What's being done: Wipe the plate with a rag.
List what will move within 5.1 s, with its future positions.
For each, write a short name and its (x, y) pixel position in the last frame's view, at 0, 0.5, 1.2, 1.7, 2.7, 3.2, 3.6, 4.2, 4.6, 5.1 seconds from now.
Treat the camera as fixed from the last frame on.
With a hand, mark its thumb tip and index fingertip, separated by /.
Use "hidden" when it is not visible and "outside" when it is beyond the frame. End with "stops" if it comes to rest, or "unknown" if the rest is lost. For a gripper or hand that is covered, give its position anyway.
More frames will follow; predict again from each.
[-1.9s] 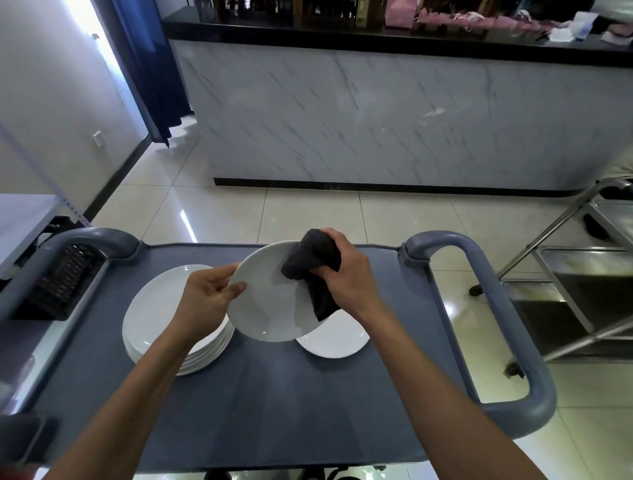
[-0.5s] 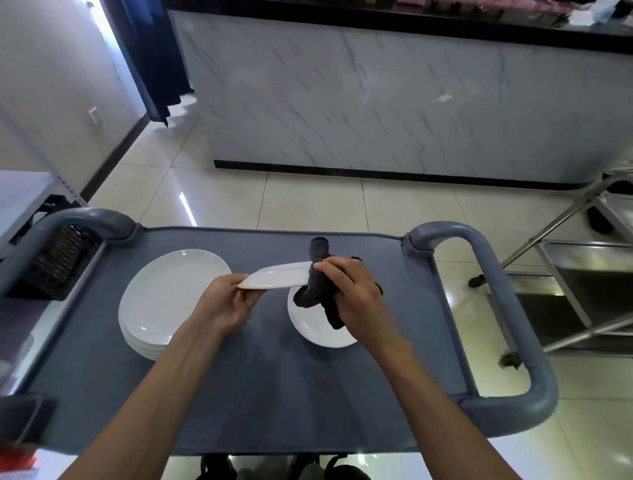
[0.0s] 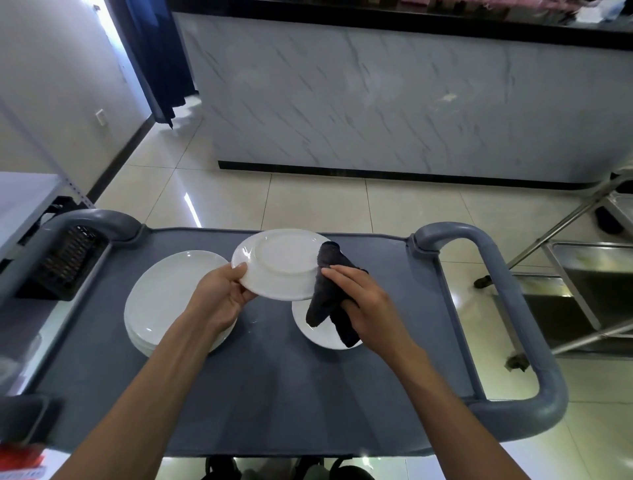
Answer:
dark gray rag: (329, 289) (311, 286) (294, 249) (307, 232) (310, 255) (301, 256) (301, 260) (296, 272) (321, 272) (330, 227)
white plate: (284, 264) (302, 265) (301, 275) (294, 267) (295, 265) (294, 257) (295, 260) (302, 256) (301, 245) (302, 259)
left hand: (247, 267)/(257, 262) (270, 266)/(279, 257) (274, 266)/(284, 258) (259, 261)/(269, 255) (257, 256)/(267, 249) (256, 253)/(265, 246) (255, 258)/(264, 251) (260, 255)/(271, 251) (255, 250)/(265, 245) (253, 253)/(265, 245)
right hand: (352, 297)/(327, 269) (319, 285)/(318, 252) (305, 240)/(303, 215) (315, 217)/(321, 196) (305, 265)/(320, 232) (299, 265)/(307, 236) (297, 270)/(307, 239) (295, 289)/(295, 260) (321, 288)/(319, 262) (332, 229)/(335, 202)

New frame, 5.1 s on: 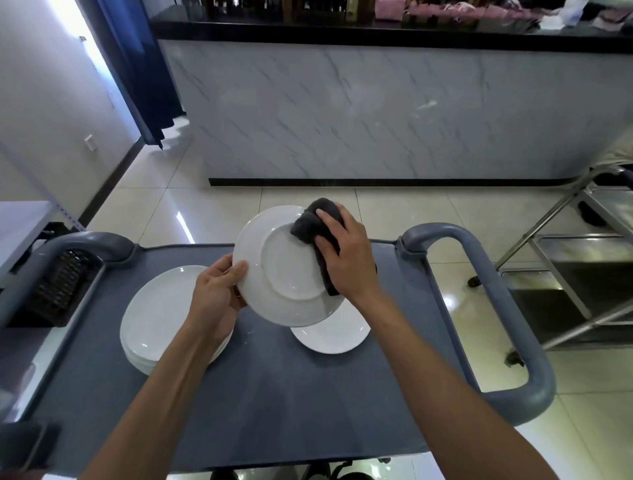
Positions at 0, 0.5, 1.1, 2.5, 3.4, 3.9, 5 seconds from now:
dark gray rag: (316, 234) (271, 242) (322, 244) (380, 293) (385, 310) (373, 324) (302, 286)
white plate: (292, 266) (289, 284) (284, 265) (335, 276) (329, 302) stops
left hand: (244, 263)/(255, 254) (255, 268)/(264, 260) (239, 262)/(248, 254) (307, 280)/(313, 280) (314, 338)/(330, 333) (322, 343)/(327, 340) (254, 308)/(257, 291)
right hand: (319, 235)/(320, 210) (267, 245)/(262, 223) (319, 241)/(329, 221) (382, 299)/(391, 274) (386, 316)/(394, 291) (374, 330)/(379, 305) (304, 291)/(305, 266)

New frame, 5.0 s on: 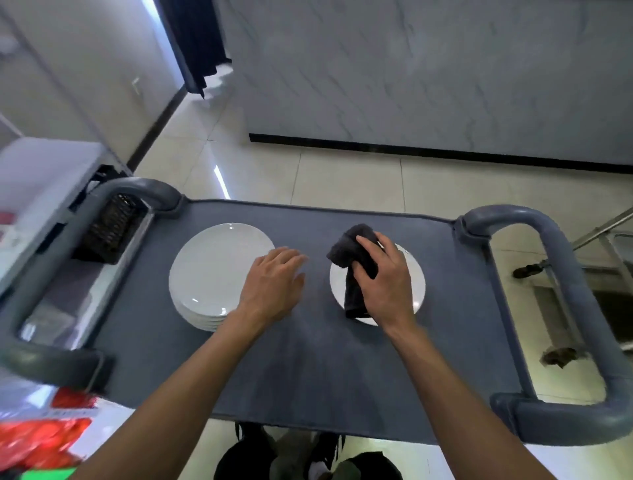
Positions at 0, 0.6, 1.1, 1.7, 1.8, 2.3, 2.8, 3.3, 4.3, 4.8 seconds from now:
dark gray rag: (353, 260) (251, 246) (239, 252) (243, 259) (241, 259) (230, 270) (205, 288) (197, 275) (285, 251) (327, 223)
white plate: (222, 269) (222, 269) (222, 269) (217, 272) (215, 273) (210, 274) (211, 275) (205, 262) (276, 218) (298, 234)
left hand: (300, 276)/(304, 259) (194, 266)/(181, 249) (197, 265)/(180, 255) (197, 269)/(176, 259) (195, 270)/(176, 258) (179, 259)/(173, 264) (171, 266)/(183, 267) (165, 259)/(175, 253) (235, 227)/(245, 220) (258, 236)/(267, 228)
right hand: (355, 265)/(359, 239) (256, 251)/(253, 224) (244, 258)/(240, 232) (247, 264)/(245, 239) (246, 266)/(242, 240) (234, 275)/(228, 249) (206, 297)/(204, 264) (197, 278)/(201, 248) (282, 258)/(281, 235) (326, 227)/(326, 203)

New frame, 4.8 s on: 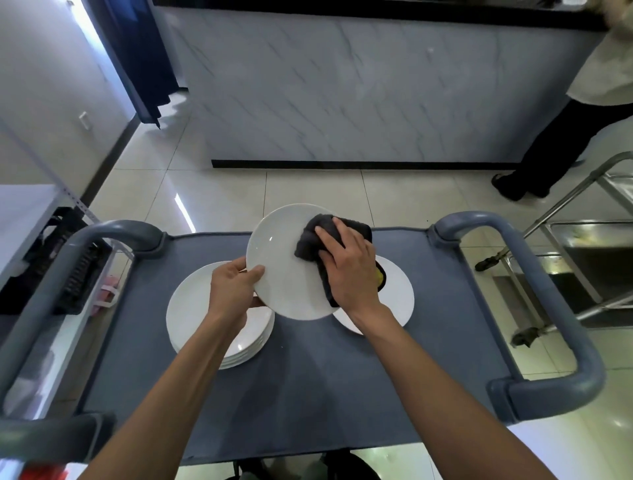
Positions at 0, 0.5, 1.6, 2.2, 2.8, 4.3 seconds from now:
dark gray rag: (324, 247) (291, 246) (325, 276) (360, 264) (344, 249) (349, 217)
white plate: (302, 261) (322, 272) (327, 248) (351, 250) (362, 266) (368, 258)
left hand: (261, 268)/(269, 258) (277, 274)/(287, 267) (283, 265)/(289, 254) (301, 263)/(309, 253) (312, 272)/(319, 260) (315, 264)/(318, 246)
right hand: (324, 251)/(321, 229) (286, 249)/(281, 225) (319, 286)/(314, 261) (361, 271)/(353, 247) (341, 254)/(333, 230) (344, 213)/(342, 190)

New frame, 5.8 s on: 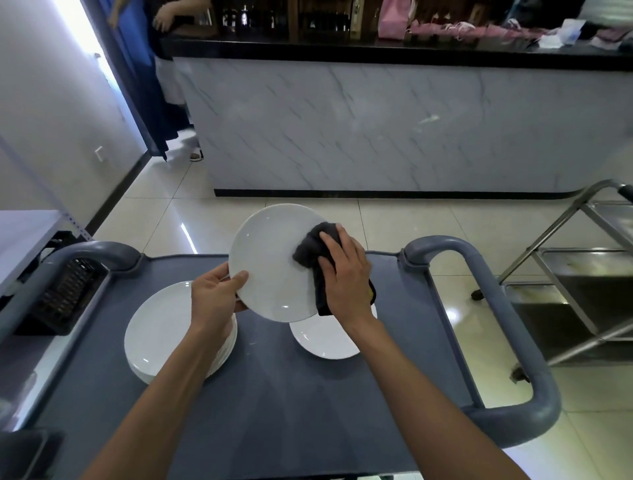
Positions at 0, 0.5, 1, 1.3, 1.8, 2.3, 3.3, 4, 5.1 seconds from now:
dark gray rag: (321, 257) (319, 243) (322, 256) (325, 259) (318, 266) (309, 271) (290, 296) (291, 267) (312, 255)
white plate: (285, 262) (278, 268) (278, 274) (277, 276) (278, 275) (273, 274) (275, 269) (299, 286) (279, 275)
left hand: (245, 273)/(246, 258) (237, 264)/(241, 248) (237, 263)/(244, 249) (236, 265)/(244, 250) (238, 265)/(245, 257) (222, 262)/(258, 297) (247, 276)/(250, 260) (277, 289)/(282, 266) (253, 280)/(252, 258)
right hand: (325, 256)/(325, 235) (316, 247)/(333, 210) (318, 258)/(330, 219) (321, 261)/(331, 219) (322, 266)/(323, 233) (319, 268)/(313, 241) (296, 290)/(289, 252) (296, 255)/(299, 230) (314, 231)/(322, 213)

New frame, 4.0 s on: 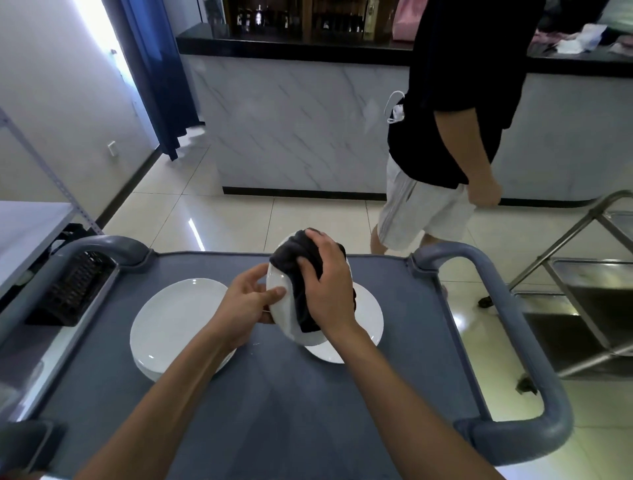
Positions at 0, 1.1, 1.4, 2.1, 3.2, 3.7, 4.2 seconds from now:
dark gray rag: (300, 269) (321, 257) (319, 255) (293, 274) (290, 232) (285, 239) (336, 259)
white plate: (308, 288) (288, 277) (274, 249) (279, 245) (296, 260) (294, 270) (300, 269)
left hand: (285, 291)/(291, 267) (262, 281)/(261, 259) (245, 263)/(246, 244) (245, 260)/(247, 244) (265, 264)/(270, 245) (271, 273)/(273, 255) (269, 273)/(275, 255)
right hand: (306, 257)/(309, 232) (324, 233)/(332, 215) (322, 242)/(333, 220) (298, 271)/(304, 242) (291, 217)/(290, 192) (288, 223)/(289, 201) (335, 235)/(345, 219)

